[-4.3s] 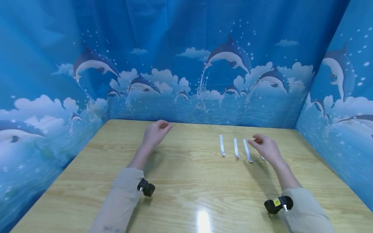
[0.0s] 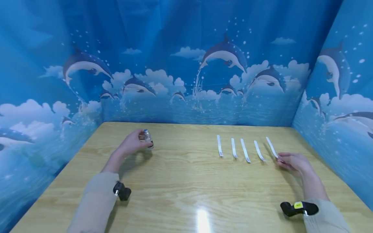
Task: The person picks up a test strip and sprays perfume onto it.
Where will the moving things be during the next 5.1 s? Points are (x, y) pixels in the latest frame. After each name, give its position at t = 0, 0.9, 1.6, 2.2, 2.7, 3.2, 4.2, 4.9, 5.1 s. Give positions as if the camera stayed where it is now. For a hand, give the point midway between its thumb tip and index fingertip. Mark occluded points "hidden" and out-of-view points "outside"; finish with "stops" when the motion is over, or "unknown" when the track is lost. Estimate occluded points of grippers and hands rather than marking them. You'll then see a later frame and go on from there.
small glass perfume bottle: (147, 139) (165, 134) (176, 137) (181, 140) (185, 144) (186, 145) (186, 145) (188, 145) (190, 146)
white paper test strip: (273, 150) (257, 146) (241, 148) (233, 150) (222, 155) (217, 158) (218, 158) (214, 157) (213, 158)
left hand: (149, 137) (167, 132) (179, 137) (186, 138) (190, 143) (191, 144) (192, 143) (195, 145) (197, 146)
right hand: (277, 157) (260, 155) (245, 158) (237, 159) (226, 164) (222, 167) (219, 167) (216, 165) (215, 164)

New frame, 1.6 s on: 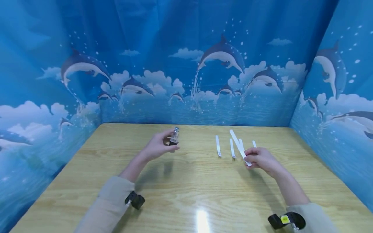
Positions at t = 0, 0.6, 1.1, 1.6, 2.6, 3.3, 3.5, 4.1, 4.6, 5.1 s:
small glass perfume bottle: (174, 137) (179, 140) (183, 145) (184, 145) (184, 145) (187, 146) stops
white paper test strip: (240, 148) (232, 150) (220, 155) (216, 158) (217, 158) (212, 157) stops
left hand: (177, 137) (184, 138) (188, 143) (190, 144) (190, 144) (194, 146) stops
right hand: (244, 158) (235, 159) (224, 164) (221, 167) (218, 167) stops

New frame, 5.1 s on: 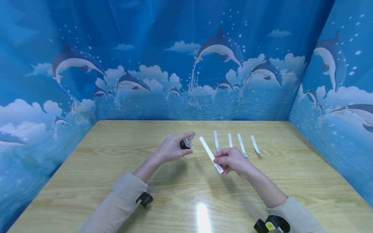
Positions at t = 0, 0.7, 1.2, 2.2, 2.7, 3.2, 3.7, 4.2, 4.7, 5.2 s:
small glass perfume bottle: (186, 142) (185, 141) (184, 141) (185, 143) (183, 141) (181, 137) (179, 136) (176, 137) (175, 141) (177, 146)
white paper test strip: (211, 155) (213, 155) (213, 155) (213, 155) (214, 154) (215, 155) (219, 153) (229, 151) (242, 149) (258, 147)
left hand: (194, 143) (192, 139) (191, 140) (193, 142) (190, 140) (188, 135) (186, 133) (184, 134) (183, 139) (185, 145)
right hand: (214, 162) (215, 161) (216, 161) (216, 162) (216, 162) (217, 161) (221, 159) (231, 157) (243, 154) (258, 153)

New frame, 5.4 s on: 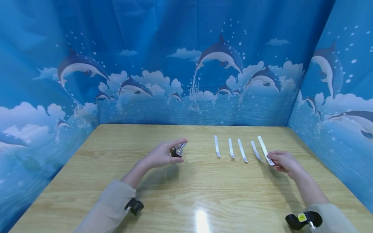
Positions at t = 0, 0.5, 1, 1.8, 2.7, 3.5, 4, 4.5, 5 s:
white paper test strip: (265, 151) (275, 152) (277, 154) stops
right hand: (265, 157) (273, 157) (277, 160) (277, 160) (283, 159) (271, 153) (264, 155) (260, 158) (258, 159)

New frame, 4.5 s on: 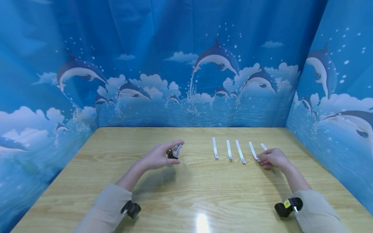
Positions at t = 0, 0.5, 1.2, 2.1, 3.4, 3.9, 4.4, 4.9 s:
white paper test strip: (254, 152) (253, 152) (256, 151) (250, 147) (227, 151) (216, 154) (210, 158) (207, 160)
right hand: (258, 159) (256, 160) (260, 160) (252, 155) (230, 159) (221, 160) (215, 163) (211, 166)

